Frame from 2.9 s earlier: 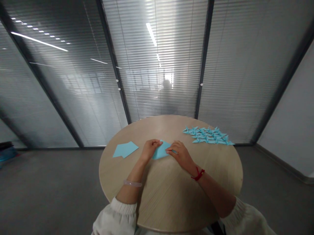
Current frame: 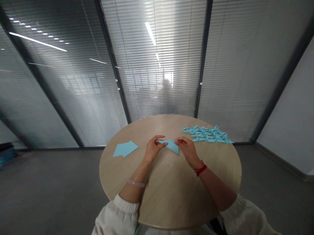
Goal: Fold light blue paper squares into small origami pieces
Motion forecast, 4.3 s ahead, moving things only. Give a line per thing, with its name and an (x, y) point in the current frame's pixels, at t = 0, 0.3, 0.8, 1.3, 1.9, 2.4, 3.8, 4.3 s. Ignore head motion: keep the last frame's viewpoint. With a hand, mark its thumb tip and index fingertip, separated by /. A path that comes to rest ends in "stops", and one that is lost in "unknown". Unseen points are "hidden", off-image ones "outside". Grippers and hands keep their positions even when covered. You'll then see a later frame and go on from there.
left hand: (168, 144)/(165, 137) (167, 142)/(164, 139) (164, 139)/(164, 139) (164, 139)/(165, 138) (171, 143)/(171, 145) (171, 143)/(172, 145) (168, 141)/(171, 141) (168, 143)/(168, 148)

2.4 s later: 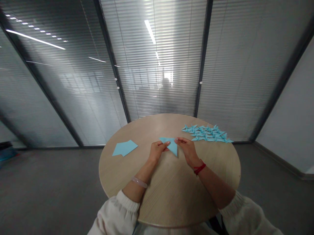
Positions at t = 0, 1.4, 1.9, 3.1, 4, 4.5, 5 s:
left hand: (171, 142)/(171, 144) (168, 140)/(170, 140) (168, 143)/(168, 147) (125, 140)/(120, 136) (169, 144)/(174, 142) (169, 144)/(171, 143) (166, 143)/(166, 144)
right hand: (175, 141)/(175, 139) (176, 140)/(174, 141) (175, 142)/(177, 140) (173, 143)/(174, 145) (175, 141)/(176, 142) (175, 141)/(175, 136) (171, 149)/(169, 148)

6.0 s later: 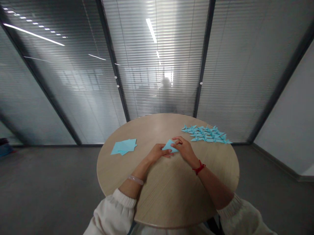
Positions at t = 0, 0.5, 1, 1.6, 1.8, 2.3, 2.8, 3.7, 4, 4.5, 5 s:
light blue paper square: (170, 146) (171, 149) (172, 150) (172, 149) (172, 149) (172, 149) (170, 145) (162, 151) (162, 152) (167, 141) (168, 140)
left hand: (174, 152)/(174, 152) (174, 154)/(174, 155) (174, 154)/(173, 155) (175, 154)/(174, 155) (175, 154)/(174, 156) (172, 152)/(170, 153) (167, 142)/(162, 145) (158, 136)/(160, 140) (152, 133)/(156, 136) (166, 139)/(163, 147) (168, 142)/(167, 151)
right hand: (172, 144)/(172, 141) (172, 145)/(171, 145) (172, 144)/(171, 145) (172, 144)/(172, 146) (172, 144)/(172, 146) (173, 143)/(172, 144) (173, 142)/(173, 142) (168, 151)/(168, 152) (168, 152)/(168, 153) (172, 144)/(172, 146) (173, 143)/(173, 144)

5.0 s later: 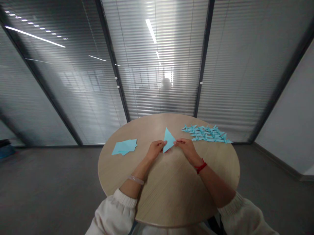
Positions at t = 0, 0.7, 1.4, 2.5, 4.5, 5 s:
light blue paper square: (168, 140) (170, 139) (172, 137) (168, 143) (169, 142) (153, 136)
right hand: (173, 143)/(173, 144) (175, 142)/(174, 143) (177, 140)/(177, 142) (174, 144)/(174, 145) (169, 149)/(168, 152) (169, 148)/(169, 152)

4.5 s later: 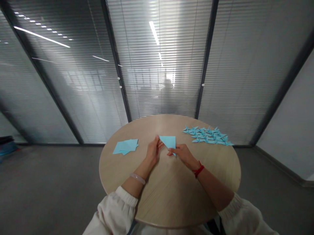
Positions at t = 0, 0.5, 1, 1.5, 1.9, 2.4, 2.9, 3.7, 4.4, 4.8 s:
light blue paper square: (170, 142) (154, 136) (163, 141) (165, 144) (171, 148) (172, 149) (172, 152) (169, 145) (169, 150) (171, 149)
right hand: (169, 149)/(169, 153) (170, 149)/(169, 152) (171, 149)/(167, 147) (168, 150)/(167, 151) (173, 145)/(172, 144) (175, 144)/(174, 141) (173, 145)/(172, 143) (174, 143)/(174, 143) (172, 146)/(171, 147) (172, 145)/(172, 147)

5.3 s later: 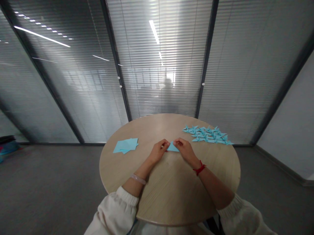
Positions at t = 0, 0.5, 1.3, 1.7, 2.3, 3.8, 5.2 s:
light blue paper square: (172, 148) (174, 148) (175, 145) (182, 140) (175, 149) (170, 147) (167, 146)
left hand: (170, 144)/(169, 149) (171, 144)/(169, 149) (171, 143)/(169, 147) (167, 140)/(166, 144) (173, 147)/(172, 143) (170, 143)/(169, 148) (166, 139)/(165, 147)
right hand: (174, 143)/(173, 144) (175, 141)/(174, 144) (177, 139)/(176, 141) (183, 136)/(182, 137) (174, 142)/(173, 145) (172, 145)/(172, 147) (173, 146)/(173, 148)

